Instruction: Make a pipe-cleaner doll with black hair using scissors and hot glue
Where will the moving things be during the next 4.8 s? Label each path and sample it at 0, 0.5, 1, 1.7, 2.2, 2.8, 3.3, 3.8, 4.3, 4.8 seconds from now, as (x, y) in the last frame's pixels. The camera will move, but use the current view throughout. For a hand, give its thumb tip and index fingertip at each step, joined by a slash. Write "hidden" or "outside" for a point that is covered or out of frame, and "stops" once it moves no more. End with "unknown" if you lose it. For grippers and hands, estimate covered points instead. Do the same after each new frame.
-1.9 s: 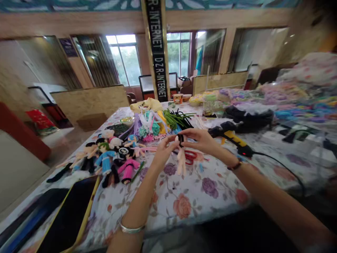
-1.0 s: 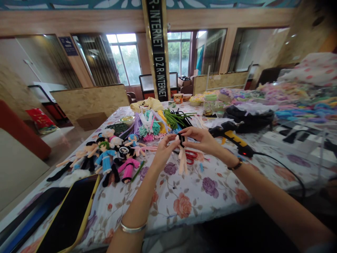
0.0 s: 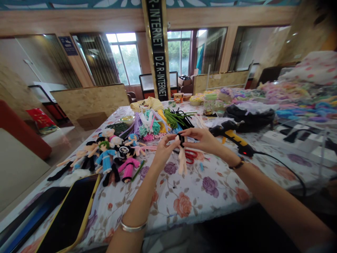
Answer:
peach pipe-cleaner doll with black hair: (182, 149) (182, 149) (181, 146) (179, 142) (179, 142) (178, 143) (177, 143) (178, 146) (179, 148) (169, 140)
left hand: (179, 140)/(177, 137) (181, 141)/(177, 136) (182, 144)/(178, 134) (181, 144)/(179, 138) (181, 145)/(177, 138) (182, 146)/(176, 137) (180, 144)/(177, 133) (181, 141)/(174, 130) (181, 145)/(178, 132) (167, 135)/(162, 129)

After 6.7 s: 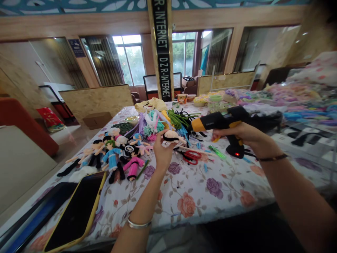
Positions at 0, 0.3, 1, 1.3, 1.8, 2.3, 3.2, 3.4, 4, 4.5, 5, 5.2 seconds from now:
black and yellow hot glue gun: (225, 124) (213, 129) (211, 131) (212, 131) (212, 130) (212, 130) (214, 129) (214, 129) (215, 128) stops
right hand: (213, 133)/(214, 135) (203, 141)/(206, 142) (201, 143)/(205, 146) (202, 144)/(207, 148) (202, 144)/(209, 149) (203, 144)/(211, 147) (204, 143)/(213, 146) (205, 142)/(213, 145) (206, 142)/(214, 144) stops

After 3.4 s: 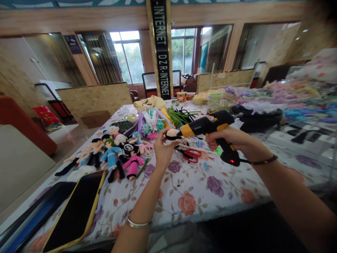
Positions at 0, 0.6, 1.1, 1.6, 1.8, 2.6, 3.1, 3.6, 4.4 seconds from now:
peach pipe-cleaner doll with black hair: (176, 136) (175, 135) (175, 135) (175, 135) (175, 135) (175, 135) (175, 135) (175, 135) (169, 134)
black and yellow hot glue gun: (215, 126) (216, 126) (217, 125) (218, 125) (218, 125) (219, 124) (219, 124) (219, 124) (229, 117)
left hand: (180, 141)/(171, 130) (180, 141)/(170, 130) (180, 140)/(169, 130) (180, 141)/(168, 130) (180, 140)/(168, 130) (180, 140)/(167, 129) (180, 140)/(167, 129) (180, 140)/(167, 129) (172, 136)/(161, 129)
right hand: (206, 140)/(214, 143) (206, 140)/(215, 142) (206, 139)/(215, 141) (207, 139)/(216, 140) (207, 139)/(216, 140) (208, 139)/(216, 141) (208, 139)/(217, 141) (206, 136)/(211, 140) (212, 126)/(212, 127)

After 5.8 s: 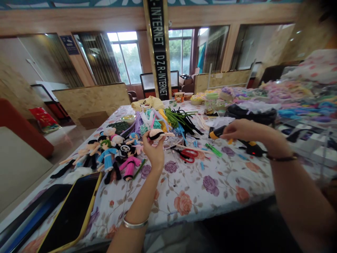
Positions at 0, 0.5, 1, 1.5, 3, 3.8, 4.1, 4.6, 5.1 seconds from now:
peach pipe-cleaner doll with black hair: (160, 134) (162, 135) (165, 135) (169, 136) (186, 144) stops
short black pipe-cleaner piece: hidden (177, 148) (178, 147) (183, 143) (185, 132) (187, 130) (190, 129) (182, 134) (182, 134)
left hand: (165, 136)/(152, 132) (166, 137)/(154, 131) (169, 137)/(158, 131) (174, 139)/(162, 131) (188, 152)/(180, 136) (188, 151)/(182, 135) (188, 152)/(182, 135) (188, 152)/(181, 134) (188, 151)/(180, 133)
right hand: (221, 137)/(226, 141) (181, 155)/(178, 156) (185, 154)/(181, 157) (186, 152)/(183, 151) (187, 130)/(187, 129) (189, 129)/(187, 128) (192, 128)/(190, 128) (186, 135)/(183, 136) (187, 135)/(183, 139)

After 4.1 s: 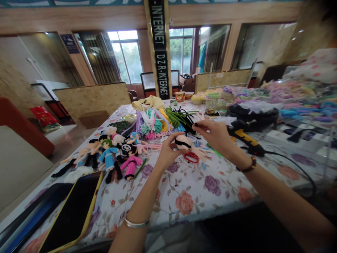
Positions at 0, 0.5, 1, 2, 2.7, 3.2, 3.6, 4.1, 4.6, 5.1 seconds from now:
short black pipe-cleaner piece: (192, 129) (184, 133) (184, 133) (187, 135) (197, 128) (182, 134) stops
left hand: (190, 151)/(184, 135) (190, 151)/(182, 133) (190, 151)/(182, 133) (191, 152)/(185, 136) (190, 150)/(180, 133) (187, 146)/(175, 133) (186, 145)/(176, 133) (184, 144)/(176, 131) (182, 143)/(180, 130) (182, 144)/(180, 132)
right hand: (193, 127)/(192, 127) (188, 135)/(185, 135) (189, 134)/(185, 138) (187, 135)/(187, 138) (197, 126)/(197, 128) (188, 132)/(188, 135) stops

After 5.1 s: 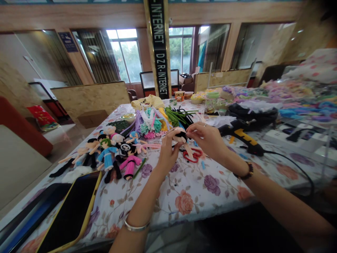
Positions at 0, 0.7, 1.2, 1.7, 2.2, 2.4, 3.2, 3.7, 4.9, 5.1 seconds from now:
right hand: (188, 133)/(187, 136) (188, 137)/(188, 136) (189, 140)/(189, 138) (189, 143)/(189, 138) (188, 144)/(188, 136) (188, 144)/(188, 135) (189, 144)/(187, 134) (190, 143)/(185, 130) (189, 141)/(181, 131) (189, 141)/(182, 131)

